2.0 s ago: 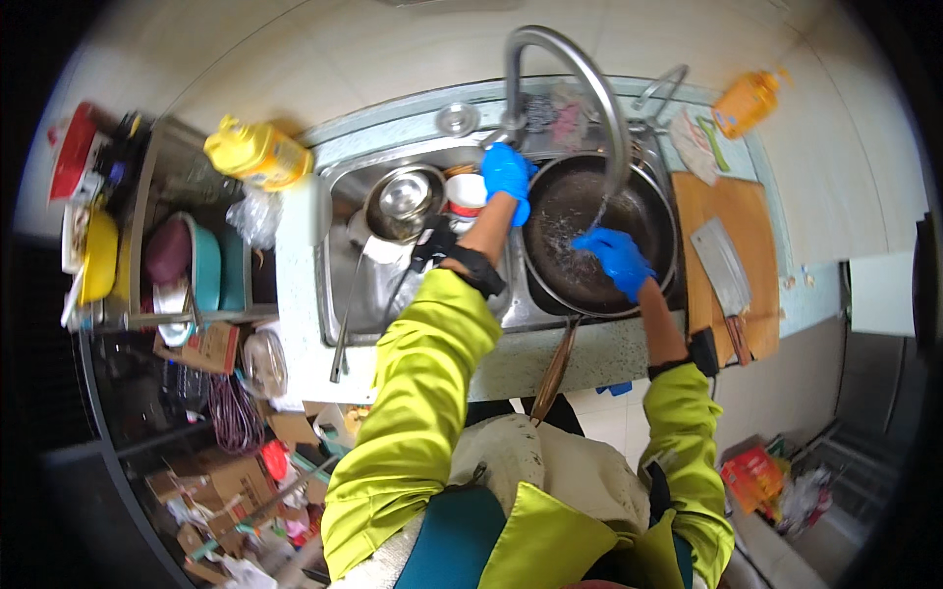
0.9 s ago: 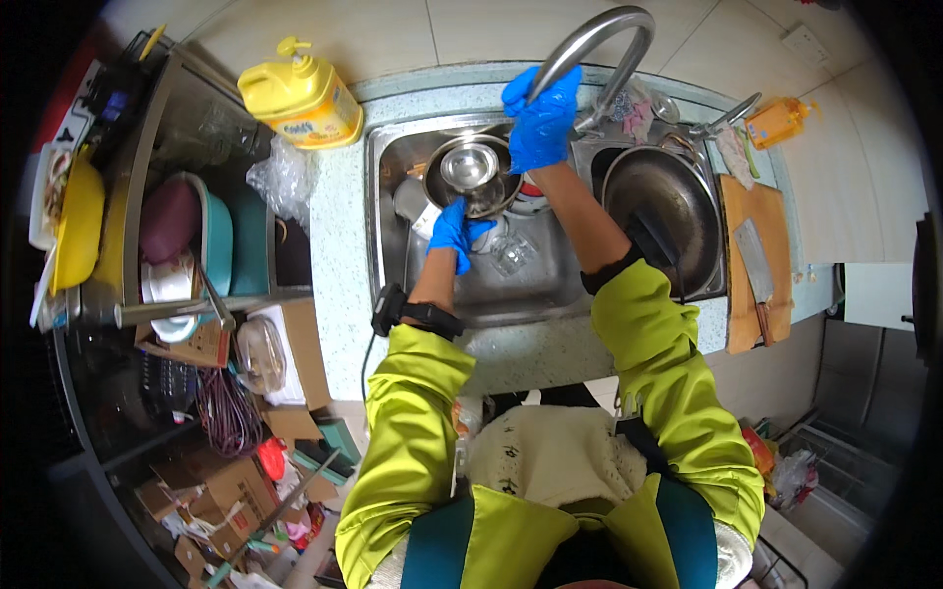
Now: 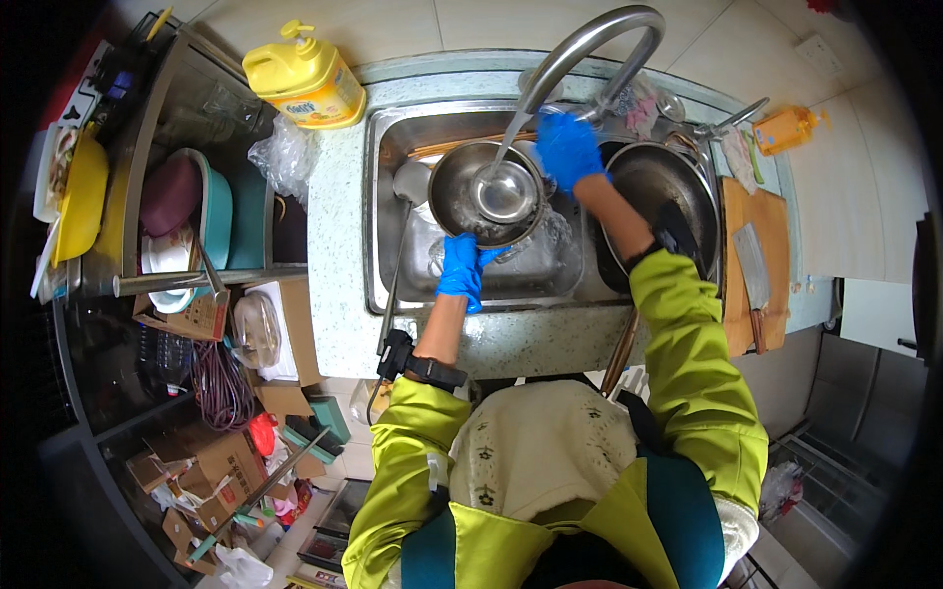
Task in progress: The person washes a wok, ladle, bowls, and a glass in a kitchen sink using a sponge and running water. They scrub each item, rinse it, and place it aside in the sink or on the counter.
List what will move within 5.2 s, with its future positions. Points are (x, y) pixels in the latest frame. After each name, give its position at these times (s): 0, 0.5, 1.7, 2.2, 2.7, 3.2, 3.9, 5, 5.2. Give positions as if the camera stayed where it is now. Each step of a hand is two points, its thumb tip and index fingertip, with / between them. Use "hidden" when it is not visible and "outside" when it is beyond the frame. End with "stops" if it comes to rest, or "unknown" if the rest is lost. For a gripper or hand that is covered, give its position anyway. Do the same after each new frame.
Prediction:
small steel bowl: (504, 193) (484, 184) (494, 167) (493, 161) (493, 164) (492, 155) (501, 175) (329, 178) (329, 178)
large steel bowl: (485, 194) (486, 215) (495, 252) (495, 252) (495, 252) (495, 252) (495, 252) (519, 183) (518, 203)
left hand: (478, 232)/(484, 217) (471, 238)/(466, 235) (474, 173)/(470, 162) (473, 170)/(467, 157) (480, 160)/(474, 152) (472, 158)/(465, 118) (478, 175)/(474, 140) (472, 207)/(473, 211) (489, 227)/(492, 223)
right hand: (546, 148)/(551, 140) (497, 181)/(491, 174) (578, 137)/(580, 137) (517, 156)/(530, 146) (506, 151)/(504, 143) (508, 149)/(495, 128) (510, 166)/(507, 162) (544, 224)/(535, 217) (543, 231)/(541, 212)

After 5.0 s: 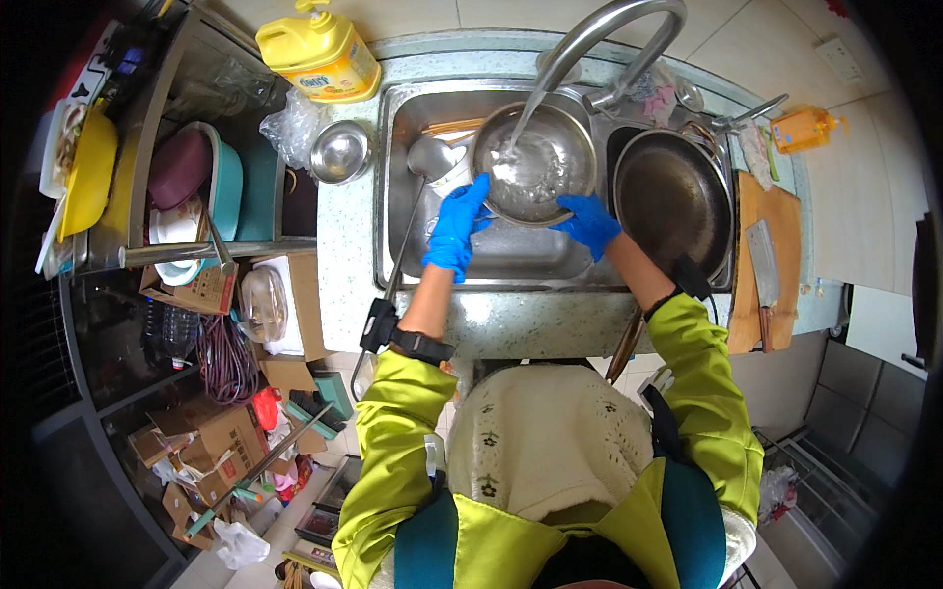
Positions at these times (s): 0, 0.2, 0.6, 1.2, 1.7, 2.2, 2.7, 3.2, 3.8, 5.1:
large steel bowl: (533, 163) (532, 183) (524, 122) (509, 126) (504, 158) (509, 164) (489, 160) (328, 262) stops
clear glass mug: hidden hidden (542, 212) hidden hidden hidden hidden (522, 219) (529, 137) (460, 192)
left hand: (484, 185)/(485, 189) (501, 205)/(504, 202) (481, 143)/(479, 102) (508, 158)/(513, 159) (463, 161)/(479, 161) (495, 201)/(501, 192) (434, 175)/(404, 123) (339, 308)/(349, 294) (416, 238)/(429, 223) (409, 165)/(471, 154)
right hand: (557, 206)/(548, 198) (556, 212)/(554, 194) (564, 135)/(564, 91) (529, 163)/(529, 145) (548, 138)/(552, 135) (556, 163)/(555, 154) (546, 180)/(552, 168) (523, 198)/(527, 173) (539, 160)/(527, 147) (473, 148)/(462, 147)

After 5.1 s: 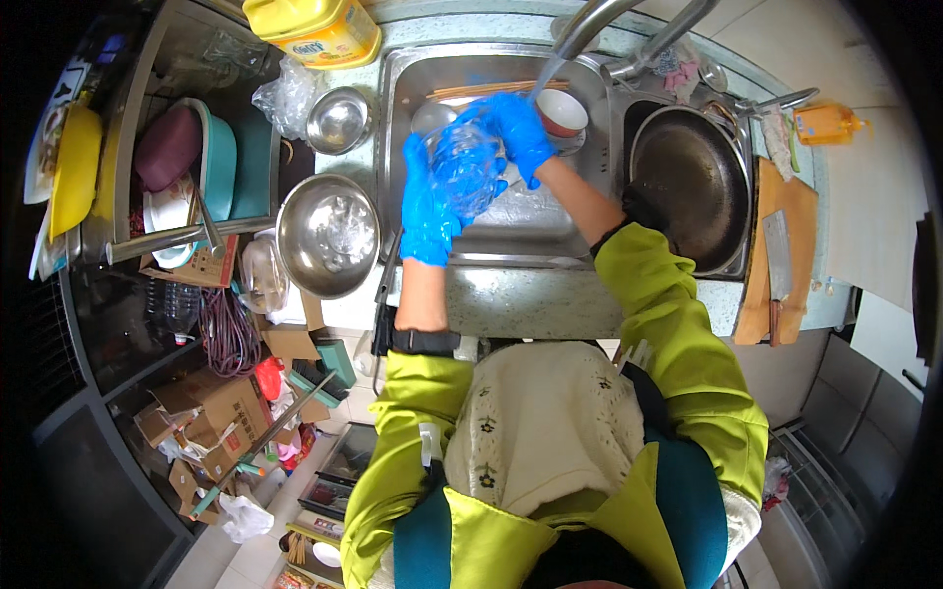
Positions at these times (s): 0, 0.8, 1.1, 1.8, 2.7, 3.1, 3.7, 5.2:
clear glass mug: (466, 165) (454, 201) (488, 162) (494, 146) (497, 100) (494, 96) (491, 91) (469, 162)
clear glass mug: hidden (515, 116) (540, 99) (547, 108) (539, 131) (546, 128) (515, 156) (519, 122)
left hand: (410, 135)/(478, 123) (414, 161)/(437, 146) (481, 133)/(498, 120) (516, 135)/(526, 125) (499, 96)/(492, 76) (508, 88)/(500, 70) (480, 102)/(484, 88) (516, 161)/(510, 146)
right hand: (481, 116)/(469, 114) (497, 157)/(498, 99) (527, 126)/(524, 81) (525, 117)/(511, 84) (539, 129)/(524, 116) (510, 87)/(496, 74) (523, 106)/(508, 98) (549, 160)/(542, 151)

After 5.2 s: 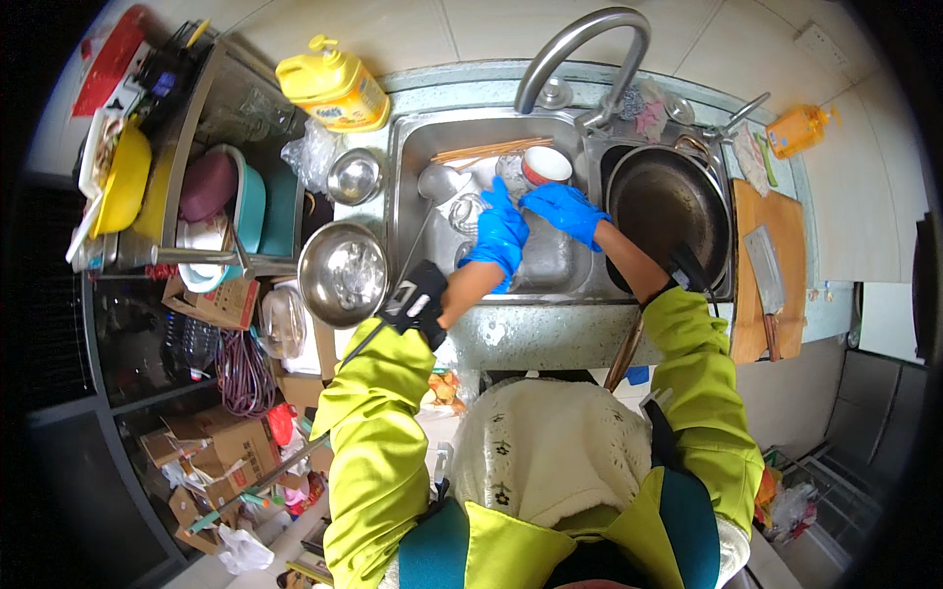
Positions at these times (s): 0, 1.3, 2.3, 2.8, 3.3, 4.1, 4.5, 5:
clear glass mug: (467, 215) (502, 224) (807, 427) (839, 406) (876, 351) (877, 257) (873, 254) hidden
clear glass mug: (508, 177) hidden (787, 445) (827, 421) (872, 364) (874, 267) (870, 266) hidden
left hand: (508, 212)/(503, 199) (450, 232)/(447, 230) (805, 427)/(814, 419) (836, 411)/(838, 411) (870, 357)/(873, 355) (876, 258)/(876, 250) (870, 256)/(874, 249) (887, 277)/(886, 269)
right hand: (533, 206)/(528, 200) (606, 262)/(590, 260) (806, 435)/(802, 412) (836, 415)/(831, 395) (859, 394)/(858, 383) (879, 334)/(881, 329) (886, 311)/(882, 309) (881, 309)/(877, 312)

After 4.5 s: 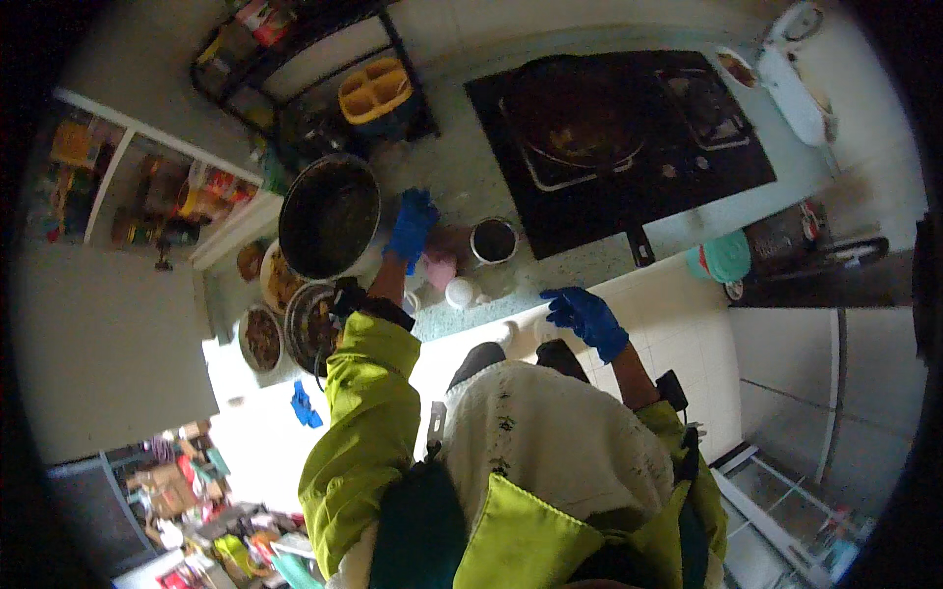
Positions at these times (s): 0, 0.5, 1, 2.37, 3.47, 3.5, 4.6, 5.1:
pink cloth: (439, 267) (439, 236) (336, 495) (215, 490) (111, 431) (107, 429) (89, 377) (89, 377)
left hand: (432, 211)/(429, 193) (438, 235)/(423, 222) (319, 486)/(328, 468) (213, 503)/(214, 501) (114, 433)/(112, 430) (108, 431)/(104, 428) (131, 358)/(135, 355) (134, 352)/(135, 347)
right hand: (573, 292)/(554, 293) (546, 297)/(531, 310) (419, 438)/(416, 446) (209, 482)/(213, 481) (129, 412)/(128, 408) (128, 406)/(128, 402) (152, 320)/(154, 317) (152, 322)/(155, 318)

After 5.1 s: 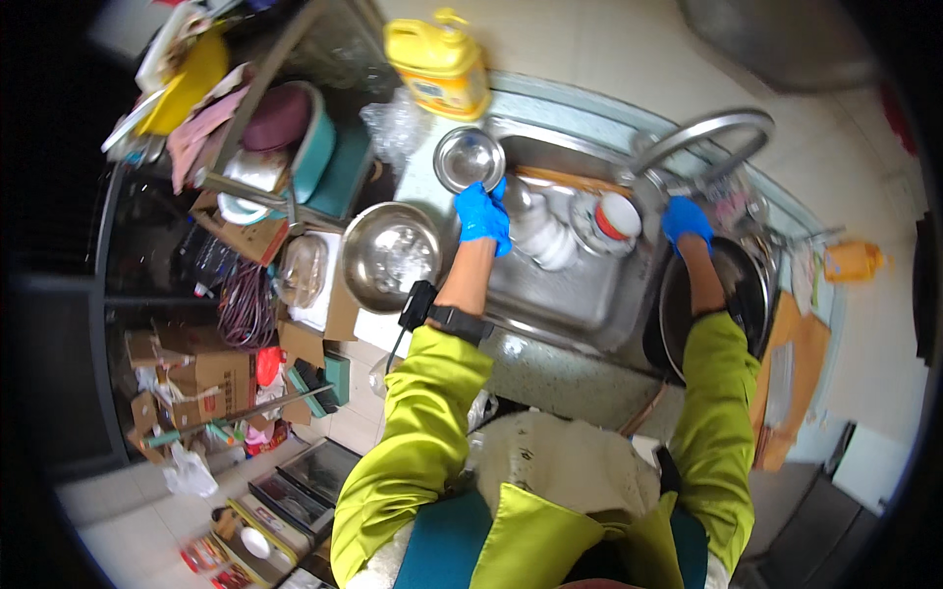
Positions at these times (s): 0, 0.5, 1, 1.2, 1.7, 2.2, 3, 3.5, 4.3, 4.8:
small steel bowl: (469, 161) (589, 223) (506, 141) (426, 145) (438, 153) (438, 153) (438, 153) (438, 153) hidden hidden
red and white bowl: (616, 216) (616, 216) (616, 215) (612, 219) (576, 223) (589, 233) (596, 200) (592, 215) (425, 149) (429, 148)
small white bowl: hidden hidden hidden hidden hidden hidden hidden (619, 207) (588, 215) (577, 242)
left hand: (484, 182)/(479, 168) (581, 239)/(566, 207) (471, 162)/(463, 120) (426, 163)/(420, 150) (477, 179)/(481, 178) (566, 231)/(567, 210) (568, 206)/(565, 183) (563, 214)/(578, 179) (411, 155)/(405, 156) (568, 212)/(591, 221)
right hand: (669, 211)/(673, 209) (613, 227)/(636, 208) (610, 233)/(611, 229) (605, 232)/(606, 232) (595, 208)/(583, 206) (597, 225)/(603, 210) (597, 200)/(601, 200) (597, 211)/(603, 194) (599, 220)/(596, 214) (578, 244)/(577, 238)

